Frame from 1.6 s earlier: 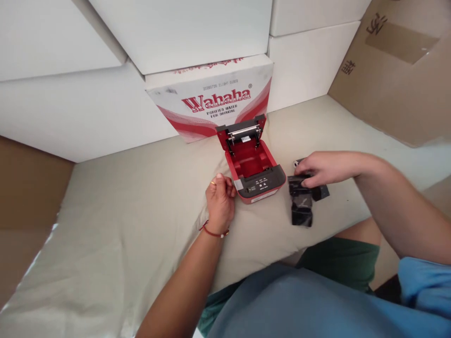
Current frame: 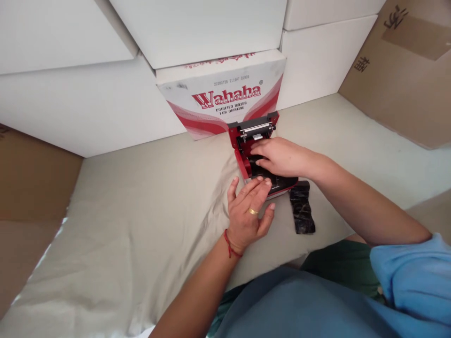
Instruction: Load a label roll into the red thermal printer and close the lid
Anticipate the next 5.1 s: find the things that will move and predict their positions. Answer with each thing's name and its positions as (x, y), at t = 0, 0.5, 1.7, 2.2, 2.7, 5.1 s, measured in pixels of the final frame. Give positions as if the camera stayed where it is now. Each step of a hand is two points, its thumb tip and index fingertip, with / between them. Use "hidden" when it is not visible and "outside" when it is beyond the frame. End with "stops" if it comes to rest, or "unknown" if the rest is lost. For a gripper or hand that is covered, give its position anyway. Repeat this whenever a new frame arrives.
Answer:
red and black thermal printer: (259, 161) (264, 160) (267, 160) (269, 162) (268, 159) (264, 157)
black label roll with shorter tail: (301, 202) (301, 202) (301, 202) (301, 202) (301, 202) (281, 170)
black label roll with longer tail: (262, 167) (263, 166) (269, 173) (279, 179) (277, 177) (335, 185)
left hand: (271, 203)/(275, 181) (277, 211)/(284, 188) (235, 181)/(249, 170) (244, 179)/(232, 154) (253, 180)/(233, 147) unknown
right hand: (259, 159)/(253, 163) (276, 114)/(263, 114) (288, 168)/(276, 165) (295, 181)/(281, 180) (292, 187)/(280, 184) (281, 157)/(274, 158)

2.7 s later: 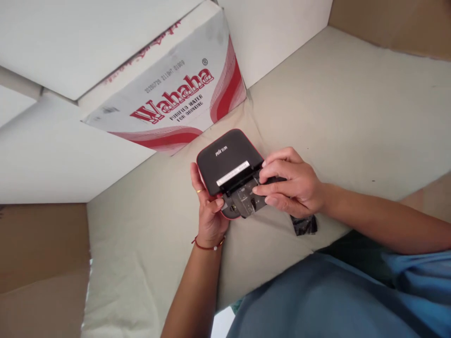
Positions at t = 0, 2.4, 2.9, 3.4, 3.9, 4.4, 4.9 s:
black label roll with shorter tail: (304, 223) (255, 181) (241, 191) (234, 187) (225, 181) (239, 181) (244, 188)
black label roll with longer tail: (246, 196) (325, 164) stops
right hand: (267, 203)/(254, 199) (250, 163)/(244, 165) (227, 164)/(229, 171) (221, 168)/(222, 178) (213, 111)/(210, 104) (251, 157)/(237, 154) (255, 174)/(250, 174)

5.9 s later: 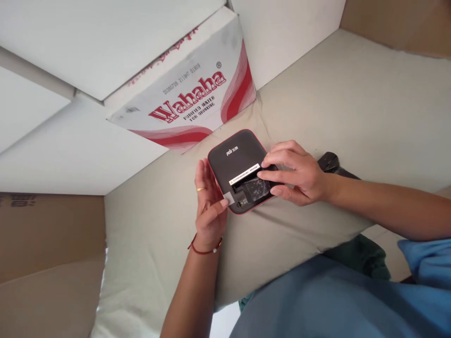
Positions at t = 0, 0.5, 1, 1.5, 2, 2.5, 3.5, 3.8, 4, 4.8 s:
black label roll with shorter tail: (253, 188) (253, 187) (251, 188) (234, 182) (253, 177) (265, 183) (303, 202) stops
black label roll with longer tail: (331, 164) (331, 164) (331, 164) (331, 164) (331, 164) (331, 164) (314, 178) (249, 162) (244, 171) (240, 173)
left hand: (229, 200)/(205, 161) (229, 196)/(209, 160) (232, 198)/(208, 161) (232, 197)/(212, 161) (215, 184)/(212, 169) (212, 179)/(213, 173) (207, 184)/(211, 179) (225, 219)/(223, 196) (250, 223)/(253, 202) (265, 228)/(252, 210)
right hand: (272, 193)/(259, 181) (275, 213)/(263, 195) (273, 211)/(263, 196) (253, 177)/(261, 184) (244, 160)/(245, 167) unknown

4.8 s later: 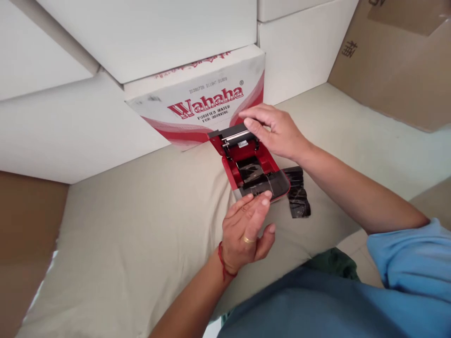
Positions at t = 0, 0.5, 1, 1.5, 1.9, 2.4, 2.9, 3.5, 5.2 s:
black label roll with shorter tail: (297, 189) (297, 189) (297, 189) (297, 189) (297, 189) (297, 189) (297, 189) (297, 189) (262, 177)
black label roll with longer tail: (252, 173) (253, 174) (261, 190) (260, 189) (270, 197) (271, 192) (261, 177) (256, 185) (317, 183)
left hand: (270, 226)/(269, 201) (263, 212)/(273, 195) (268, 220)/(278, 203) (221, 191)/(243, 179) (229, 184)/(228, 161) (244, 187)/(217, 152) (241, 192)/(221, 155) (238, 195)/(227, 159) (238, 196)/(227, 160)
right hand: (243, 118)/(236, 114) (245, 123)/(238, 127) (271, 165)/(255, 166) (271, 173)/(255, 173) (277, 189)/(262, 186) (285, 188)/(267, 191) (285, 195)/(275, 195) (245, 168)/(245, 177) (259, 170)/(250, 169)

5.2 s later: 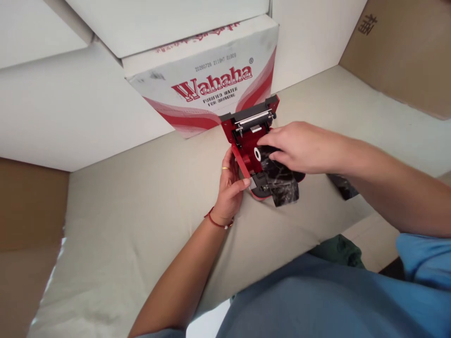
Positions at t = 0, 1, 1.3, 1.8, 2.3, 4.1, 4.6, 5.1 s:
red and black thermal printer: (254, 150) (263, 151) (263, 151) (265, 156) (267, 156) (258, 157) (260, 156) (260, 154)
black label roll with shorter tail: (273, 164) (264, 162) (264, 162) (270, 174) (269, 168) (266, 160) (265, 167) (268, 169)
left hand: (250, 182)/(236, 146) (273, 203)/(281, 186) (275, 205)/(284, 189) (270, 201)/(280, 188) (245, 189)/(246, 157) (250, 181)/(228, 148) (251, 182)/(232, 147) (251, 182)/(233, 147)
right hand: (271, 156)/(261, 155) (273, 130)/(266, 138) (272, 79)/(260, 91) (292, 159)/(273, 138) (291, 160)/(278, 156) (272, 152)/(269, 160) (253, 154)/(256, 158) (267, 155)/(271, 156)

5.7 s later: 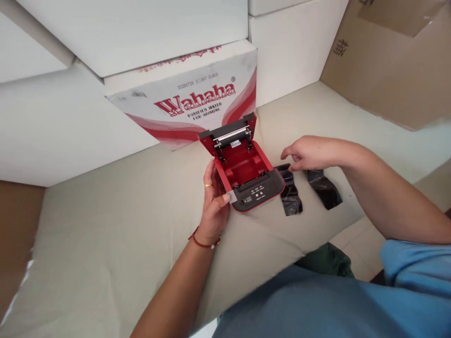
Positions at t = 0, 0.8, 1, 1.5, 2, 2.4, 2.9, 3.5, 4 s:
red and black thermal printer: (245, 169) (244, 170) (240, 161) (241, 169) (241, 163) (241, 163) (244, 168) stops
black label roll with longer tail: (319, 180) (311, 186) (254, 177) (241, 171) (244, 175) (243, 172) (253, 185) (256, 187) (256, 187)
left hand: (230, 194)/(216, 160) (230, 195)/(215, 160) (231, 196)/(215, 161) (230, 195)/(213, 162) (250, 209)/(256, 191) (253, 210)/(265, 195) (248, 214)/(262, 206) (214, 196)/(232, 179) (223, 191)/(223, 169)
right hand: (290, 166)/(283, 161) (302, 161)/(301, 167) (255, 175)/(247, 167) (244, 159)/(237, 158) (248, 163)/(245, 171) (246, 95)/(241, 92) (263, 153)/(245, 153) (271, 173)/(254, 171) (274, 193)/(256, 183)

